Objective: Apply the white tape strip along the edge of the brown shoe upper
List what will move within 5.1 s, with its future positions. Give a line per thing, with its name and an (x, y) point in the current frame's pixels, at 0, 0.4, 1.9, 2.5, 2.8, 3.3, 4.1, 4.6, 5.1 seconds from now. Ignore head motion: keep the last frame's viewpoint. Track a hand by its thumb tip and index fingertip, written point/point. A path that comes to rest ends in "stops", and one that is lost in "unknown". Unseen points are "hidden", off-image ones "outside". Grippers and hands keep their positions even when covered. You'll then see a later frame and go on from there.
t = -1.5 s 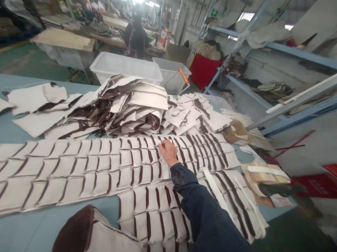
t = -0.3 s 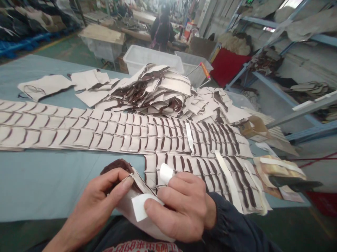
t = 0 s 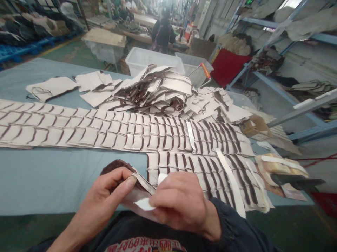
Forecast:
shoe upper with brown lining: (133, 190) (140, 197) (135, 175) (133, 172) (130, 169) (132, 172) (137, 179) (137, 178) (141, 178)
white tape strip: (148, 201) (157, 200) (158, 177) (155, 177) (155, 179) (152, 198) (150, 210) (148, 214) (146, 217)
left hand: (139, 176)/(132, 195) (141, 177)/(138, 199) (145, 171)/(143, 187) (144, 176)/(145, 183) (142, 177)/(145, 183) (135, 178)/(134, 193) (135, 178)/(131, 191) (133, 178)/(139, 191) (132, 180)/(137, 187)
right hand: (144, 206)/(149, 210) (149, 197)/(158, 209) (147, 172)/(153, 180) (146, 172)/(151, 179) (141, 172)/(150, 181) (127, 180)/(145, 184) (139, 176)/(151, 184) (134, 187)/(145, 178) (135, 188)/(148, 184)

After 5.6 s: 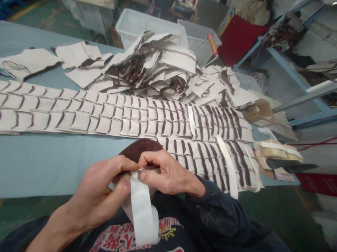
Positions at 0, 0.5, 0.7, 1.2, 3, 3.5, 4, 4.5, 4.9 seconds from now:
shoe upper with brown lining: (138, 169) (135, 173) (136, 173) (133, 181) (131, 191) (124, 192) (126, 188) (128, 185) (127, 183)
white tape strip: (143, 213) (139, 218) (141, 217) (144, 217) (145, 232) (141, 197) (142, 200) (142, 198) (140, 195)
left hand: (123, 171)/(137, 173) (125, 181)/(138, 181) (127, 177)/(138, 178) (125, 175)/(132, 190) (130, 193)/(119, 210) (122, 179)/(118, 200) unknown
right hand: (135, 180)/(145, 176) (130, 190)/(142, 179) (132, 185)/(145, 179) (141, 183)/(150, 181) (138, 193)/(144, 195) (126, 204)/(150, 205) (112, 195)/(145, 196) (119, 190)/(146, 193) (126, 176)/(139, 181)

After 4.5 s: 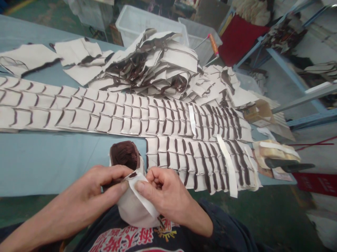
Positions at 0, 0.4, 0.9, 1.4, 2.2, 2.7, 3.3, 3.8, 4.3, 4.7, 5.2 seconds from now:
shoe upper with brown lining: (131, 183) (130, 181) (130, 179) (130, 177) (127, 178) (130, 182) (134, 184) (138, 188) (142, 184) (142, 182) (138, 183)
white tape strip: (145, 197) (143, 194) (144, 194) (143, 194) (144, 200) (149, 201) (151, 214) (150, 222) (142, 231) (144, 228) (149, 227)
left hand: (132, 181)/(129, 195) (132, 177)/(130, 191) (132, 173)/(131, 190) (129, 174)/(130, 188) (127, 179)/(135, 193) (132, 177)/(133, 188) (130, 181)/(139, 194) (133, 187)/(134, 193) (124, 190)/(137, 194) (126, 186)/(139, 187) (132, 189)/(128, 199)
right hand: (122, 189)/(149, 192) (129, 175)/(142, 180) (129, 174)/(143, 179) (124, 171)/(142, 175) (125, 175)/(146, 177) (139, 161)/(140, 167) (143, 192)/(141, 169) (138, 189)/(150, 188) (139, 199)/(147, 196) (144, 190)/(146, 191) (150, 190)/(146, 195)

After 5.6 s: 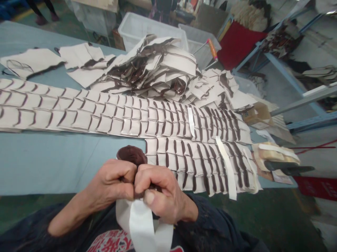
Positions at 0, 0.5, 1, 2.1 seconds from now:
shoe upper with brown lining: (133, 188) (138, 174) (140, 182) (153, 200)
white tape strip: (142, 230) (140, 228) (147, 234) outside
left hand: (135, 196)/(116, 191) (130, 180)/(118, 195) (136, 188)/(116, 212) (145, 214)/(125, 234)
right hand: (134, 208)/(138, 202) (139, 185)/(135, 191) (137, 195)/(140, 197) (139, 239)/(157, 225)

